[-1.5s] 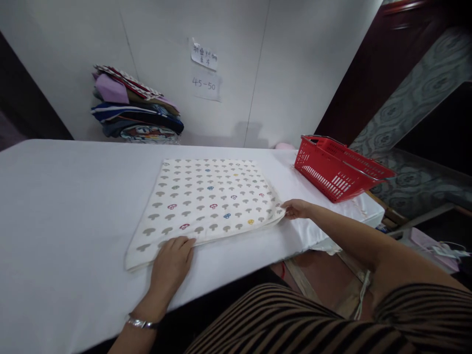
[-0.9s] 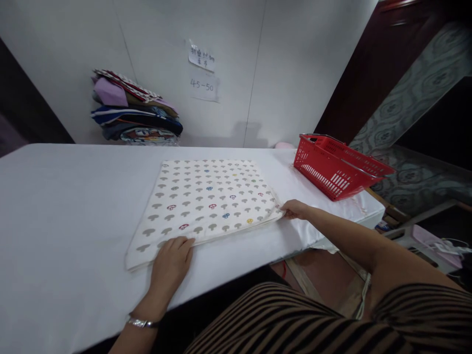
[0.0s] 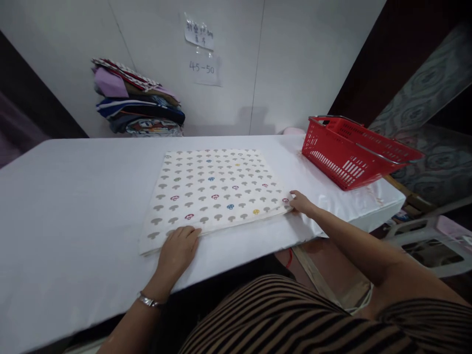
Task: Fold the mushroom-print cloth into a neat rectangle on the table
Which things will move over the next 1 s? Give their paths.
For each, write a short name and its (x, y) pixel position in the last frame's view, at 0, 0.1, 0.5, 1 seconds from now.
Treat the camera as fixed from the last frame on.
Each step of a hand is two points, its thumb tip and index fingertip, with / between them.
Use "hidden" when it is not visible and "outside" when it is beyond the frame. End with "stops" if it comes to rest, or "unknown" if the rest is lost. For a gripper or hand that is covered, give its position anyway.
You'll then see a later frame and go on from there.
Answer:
left hand: (196, 238)/(200, 232) (196, 238)/(200, 232) (209, 235)/(214, 232) (235, 217)/(238, 210)
right hand: (288, 206)/(288, 193) (289, 207)/(287, 193) (279, 214)/(274, 212) (273, 205)/(268, 198)

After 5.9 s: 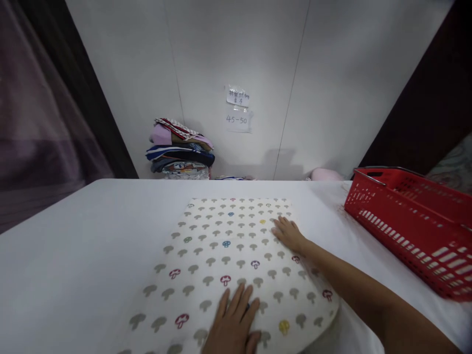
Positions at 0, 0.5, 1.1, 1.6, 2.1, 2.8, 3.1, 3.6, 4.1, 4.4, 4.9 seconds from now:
white mushroom-print cloth: (236, 256) (237, 260) (240, 262) (244, 276) stops
left hand: (258, 332)/(260, 302) (259, 329)/(263, 301) (252, 346)/(251, 316) outside/(188, 350) outside outside outside outside outside outside (209, 353)/(211, 353)
right hand: (274, 231)/(274, 221) (314, 298)/(307, 276) (311, 324)/(300, 296) outside/(281, 338) outside/(252, 351) outside/(247, 347) outside/(247, 351) outside outside/(252, 353) (264, 353)/(252, 346) (262, 340)/(253, 330)

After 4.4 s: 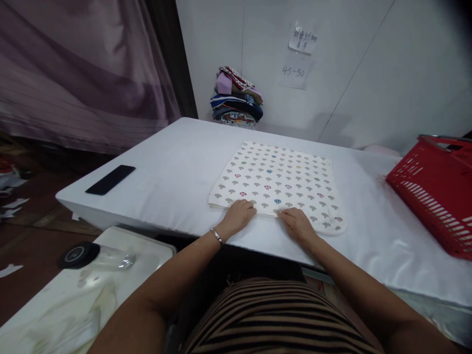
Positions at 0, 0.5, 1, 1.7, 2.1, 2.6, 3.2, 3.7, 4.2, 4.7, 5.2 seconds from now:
left hand: (254, 212)/(253, 215) (255, 206)/(255, 208) (253, 208)/(255, 210) (264, 211)/(267, 209) (267, 208)/(268, 210) (268, 207)/(269, 211) (270, 190)/(271, 194) (264, 210)/(266, 211) (263, 212)/(268, 212) (265, 212)/(269, 214) (263, 213)/(269, 216)
right hand: (283, 218)/(276, 215) (283, 212)/(278, 209) (282, 215)/(276, 212) (283, 215)/(277, 214) (295, 220)/(288, 215) (327, 226)/(320, 222) (340, 203)/(333, 200) (333, 228)/(323, 221) (335, 231)/(324, 223) (335, 232)/(324, 222) (340, 236)/(328, 229)

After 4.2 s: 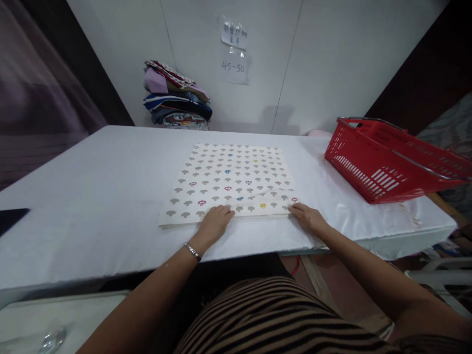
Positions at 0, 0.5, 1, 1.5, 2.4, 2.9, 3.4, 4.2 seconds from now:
left hand: (228, 217)/(233, 215) (230, 216)/(234, 216) (228, 218)/(235, 218) (229, 219)/(236, 218) (223, 222)/(236, 219) (229, 224)/(235, 221) (179, 229)/(185, 227) (162, 230)/(165, 233)
right hand: (295, 214)/(286, 209) (296, 214)/(286, 208) (300, 217)/(290, 213) (258, 212)/(254, 198) (276, 195)/(276, 185) (269, 198)/(269, 187) unknown

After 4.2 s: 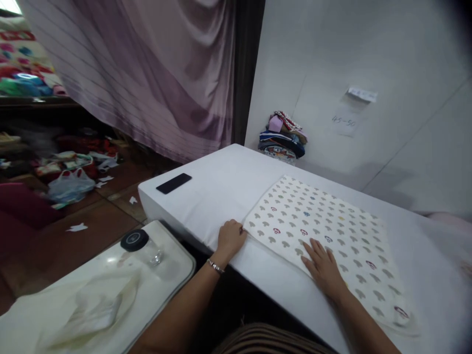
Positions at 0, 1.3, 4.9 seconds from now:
white mushroom-print cloth: (319, 228) (314, 224) (308, 221)
right hand: (305, 259)/(304, 244) (343, 253)/(346, 243) (370, 276)/(372, 265)

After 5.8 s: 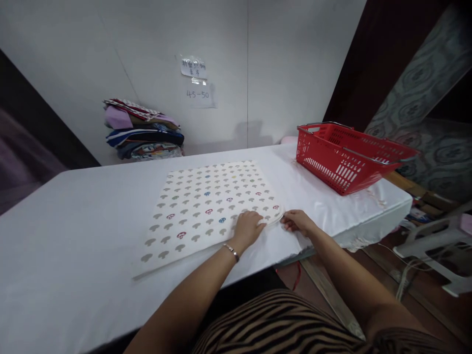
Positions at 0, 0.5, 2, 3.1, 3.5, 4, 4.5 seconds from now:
left hand: (265, 224)/(263, 221) (276, 214)/(275, 219) (276, 213)/(275, 215) (278, 216)/(280, 218) (273, 209)/(274, 210) (276, 213)/(279, 211) (278, 216)/(281, 214)

